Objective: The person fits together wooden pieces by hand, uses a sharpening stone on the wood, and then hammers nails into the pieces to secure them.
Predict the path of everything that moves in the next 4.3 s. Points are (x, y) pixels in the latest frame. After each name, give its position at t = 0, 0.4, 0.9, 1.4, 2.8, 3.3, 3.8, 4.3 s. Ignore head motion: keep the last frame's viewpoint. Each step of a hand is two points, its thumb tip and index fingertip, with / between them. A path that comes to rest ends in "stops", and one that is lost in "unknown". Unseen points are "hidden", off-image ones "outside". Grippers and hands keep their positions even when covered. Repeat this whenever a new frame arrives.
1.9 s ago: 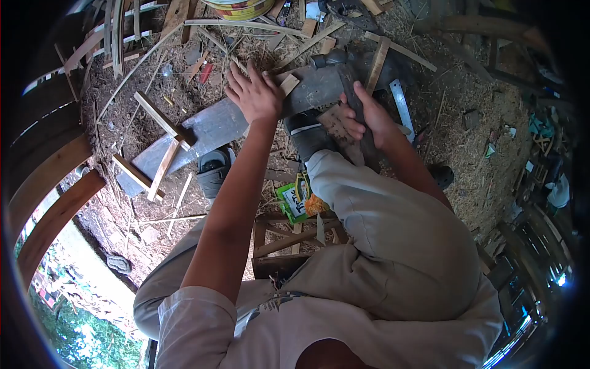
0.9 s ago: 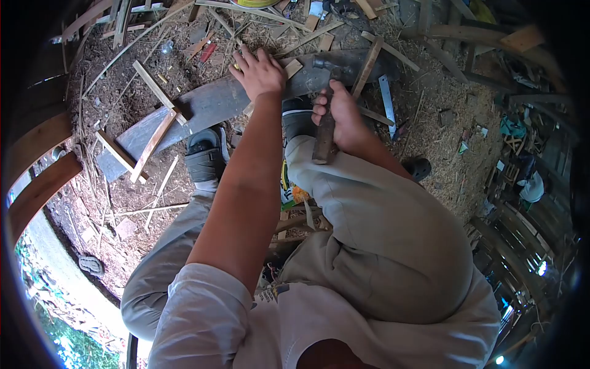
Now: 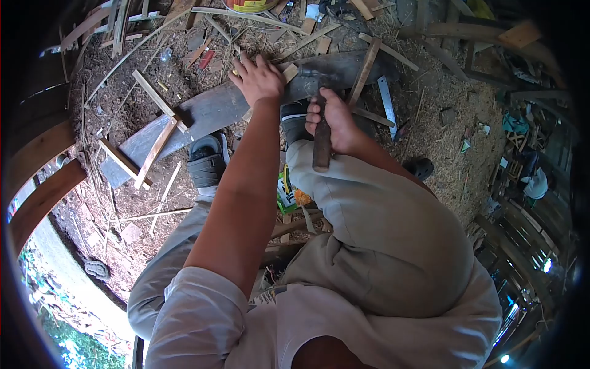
ball-peen hammer: (322, 109) (323, 109) (330, 91) (334, 71) hidden hidden hidden hidden
H-shaped wooden frame: (156, 150) (156, 150) (156, 150) (151, 156) outside (109, 297) (108, 288) (110, 296)
short wooden slat: (274, 88) (274, 88) (274, 88) (269, 91) (102, 223) (229, 86) (199, 73) (198, 108)
left hand: (270, 62)/(258, 54) (270, 63)/(258, 56) (268, 62)/(257, 54) (181, 133)/(166, 125) unknown
right hand: (323, 85)/(317, 97) (322, 86)/(315, 98) (326, 74)/(320, 88) (268, 91)/(274, 85) unknown

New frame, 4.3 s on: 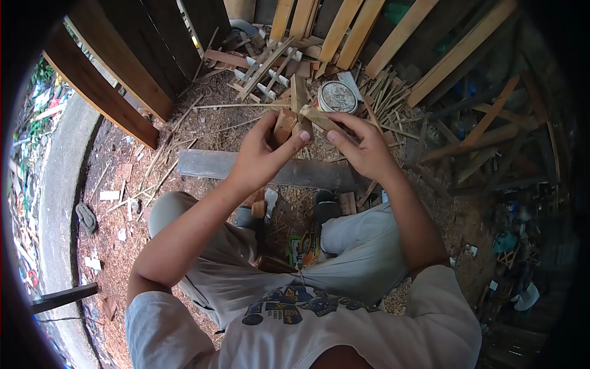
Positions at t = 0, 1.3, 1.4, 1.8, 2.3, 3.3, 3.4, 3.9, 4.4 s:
H-shaped wooden frame: (286, 132) (286, 134) (288, 134) (288, 134) (287, 145) (285, 149) (284, 149) (285, 151) (288, 159)
short wooden slat: (330, 127) (328, 132) (329, 132) (329, 135) (322, 145) (317, 161) (316, 161) (316, 163) (319, 166)
left hand: (306, 134)/(296, 124) (306, 138)/(294, 128) (309, 136)/(298, 123) (307, 146)/(295, 129) (303, 155)/(295, 142) (298, 157)/(287, 155) (298, 158)/(287, 155) (293, 154)/(289, 152) (286, 150)/(285, 152)
right hand: (330, 132)/(325, 113) (326, 139)/(325, 116) (326, 139)/(325, 116) (327, 143)/(326, 120) (320, 154)/(319, 133) (315, 170)/(314, 148) (315, 172)/(314, 150) (314, 172)/(311, 147) (412, 118)/(405, 98)

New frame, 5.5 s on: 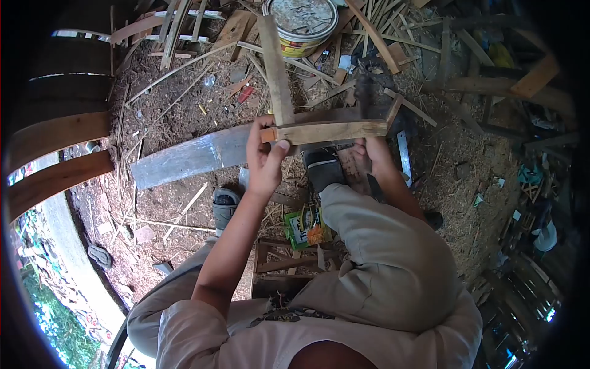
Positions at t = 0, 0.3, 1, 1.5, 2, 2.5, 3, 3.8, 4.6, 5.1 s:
ball-peen hammer: (366, 115) (425, 126) (350, 92) (348, 83) (345, 84) (343, 78) (343, 76) (350, 71) (384, 106) (340, 99)
H-shaped wooden frame: (277, 120) (285, 125) (285, 126) (286, 128) (285, 129) (285, 129) (286, 127) (286, 126) (286, 124) (279, 124)
short wooden slat: (332, 131) (336, 139) (324, 143) (335, 131) (323, 136) (323, 136) (322, 134) (321, 134) (331, 129) (330, 102)
left hand: (283, 139)/(276, 120) (296, 147)/(287, 129) (299, 148)/(286, 129) (311, 153)/(289, 131) (313, 154)/(290, 130) (307, 148)/(290, 131) (305, 145)/(290, 130) (304, 142)/(293, 133) (301, 139)/(295, 130) (301, 134)/(298, 125)
right hand: (357, 129)/(356, 132) (408, 131)/(410, 133) (338, 138)/(346, 116) (341, 122)/(351, 113) (337, 126)/(347, 113) (335, 125)/(343, 104) (335, 122)/(343, 103) (343, 111)/(341, 94) (353, 136)/(359, 128) (325, 128)/(338, 116)

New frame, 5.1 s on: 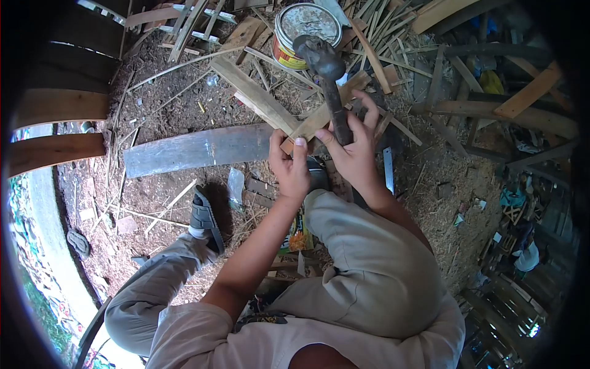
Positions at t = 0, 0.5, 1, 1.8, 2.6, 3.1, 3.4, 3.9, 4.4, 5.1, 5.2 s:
ball-peen hammer: (336, 109) (356, 107) (349, 94) (322, 89) (328, 80) (328, 82) (326, 80) (328, 81) stops
H-shaped wooden frame: (278, 124) (285, 121) (295, 128) (288, 134) stops
short wooden slat: (327, 109) (330, 113) (324, 110) (307, 102) (299, 93) stops
left hand: (298, 135)/(296, 128) (306, 140)/(301, 129) (304, 108)/(289, 104) (306, 118)/(285, 138) (295, 101)/(286, 108) (297, 107)/(287, 112) (296, 105)/(288, 107) (296, 101)/(287, 108) (298, 105)/(287, 111) stops
right hand: (321, 131)/(334, 121) (324, 119)/(339, 124) (320, 115)/(338, 118) (304, 112)/(317, 105) (301, 109)/(314, 98) (301, 108)/(313, 98) (300, 107)/(311, 96) (301, 102)/(312, 94) (303, 105)/(313, 100) stops

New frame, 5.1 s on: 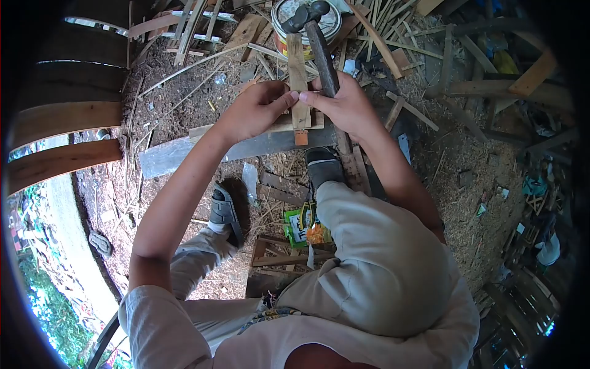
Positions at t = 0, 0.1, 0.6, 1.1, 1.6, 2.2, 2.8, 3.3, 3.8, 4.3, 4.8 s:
ball-peen hammer: (325, 69) (325, 69) (322, 70) (322, 69) (319, 70) (324, 71) (501, 183) (333, 191) (323, 188) (332, 191) (319, 199)
H-shaped wooden frame: (285, 125) (285, 125) (285, 126) (284, 127) (284, 130) (286, 128) (271, 145) (269, 153) stops
short wooden slat: (298, 82) (298, 83) (298, 84) (296, 84) (294, 87) (294, 85) (263, 89) (258, 95) (259, 92) (261, 97) (256, 95)
left hand: (297, 94)/(287, 102) (297, 94)/(287, 103) (296, 96)/(287, 104) (298, 100)/(288, 106) (301, 113)/(284, 132) (303, 111)/(287, 131) (288, 110)/(295, 125) (286, 113)/(294, 127) (290, 112)/(296, 127) (290, 115)/(295, 132) (285, 110)/(291, 129)
right hand: (302, 95)/(313, 87) (300, 95)/(316, 90) (299, 96)/(316, 90) (299, 97)/(313, 87) (299, 100)/(312, 92) (303, 94)/(315, 87) (480, 228)/(446, 216) (331, 198)/(325, 215) (325, 188)/(323, 209) (329, 198)/(327, 218) (326, 203)/(330, 215)

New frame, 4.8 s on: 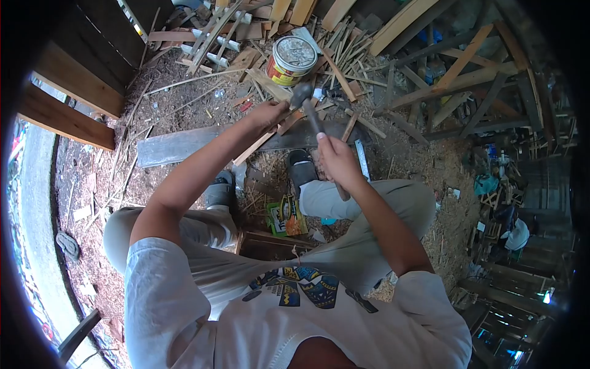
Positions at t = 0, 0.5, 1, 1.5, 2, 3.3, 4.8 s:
ball-peen hammer: (318, 132) (326, 125) (326, 114) (314, 118) (313, 116) (330, 125) (337, 125)
short wooden slat: (271, 89) (277, 91) (284, 96) (280, 94) stops
left hand: (289, 98)/(289, 114) (296, 101)/(294, 117) (297, 110)/(293, 123) (293, 106)/(292, 125) (294, 104)/(291, 127) (293, 103)/(299, 122) (292, 104)/(289, 126)
right hand: (324, 130)/(323, 147) (325, 128)/(323, 147) (309, 108)/(318, 122) (300, 112)/(307, 123) (299, 112)/(305, 122) (329, 124)/(322, 145) (334, 135)/(327, 153)

